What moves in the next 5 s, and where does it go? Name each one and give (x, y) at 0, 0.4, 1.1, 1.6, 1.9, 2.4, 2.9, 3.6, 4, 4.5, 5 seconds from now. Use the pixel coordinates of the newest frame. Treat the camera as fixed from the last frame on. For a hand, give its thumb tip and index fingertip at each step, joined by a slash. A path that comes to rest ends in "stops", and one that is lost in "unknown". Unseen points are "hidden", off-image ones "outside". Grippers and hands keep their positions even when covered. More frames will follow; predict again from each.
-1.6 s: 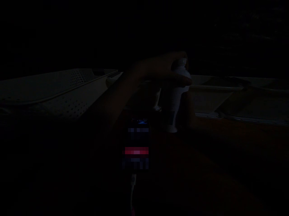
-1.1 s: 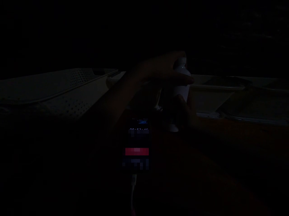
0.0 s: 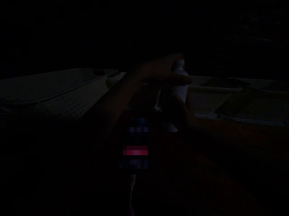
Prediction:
left hand: (189, 81)/(185, 72) (190, 81)/(185, 72) (186, 73)/(183, 72) (189, 74)/(184, 72) (188, 75)/(182, 71) (186, 76)/(182, 72) (182, 77)/(180, 73) (183, 78)/(184, 72) stops

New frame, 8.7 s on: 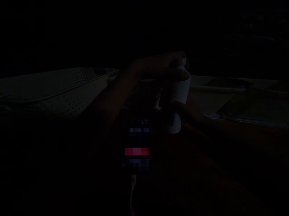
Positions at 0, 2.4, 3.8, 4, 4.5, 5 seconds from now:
white plastic bottle: (176, 97) (174, 102) (176, 103) stops
right hand: (167, 100)/(167, 90) (172, 101)/(176, 81) (171, 105)/(175, 86) (170, 106)/(175, 87) (171, 105)/(176, 85) (171, 106)/(173, 85)

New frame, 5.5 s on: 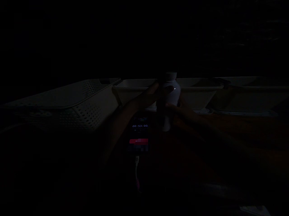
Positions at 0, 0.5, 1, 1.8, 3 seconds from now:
right hand: (163, 104)/(165, 88) (161, 106)/(168, 84) (161, 106)/(172, 83) (162, 107)/(174, 83) (162, 106)/(174, 80)

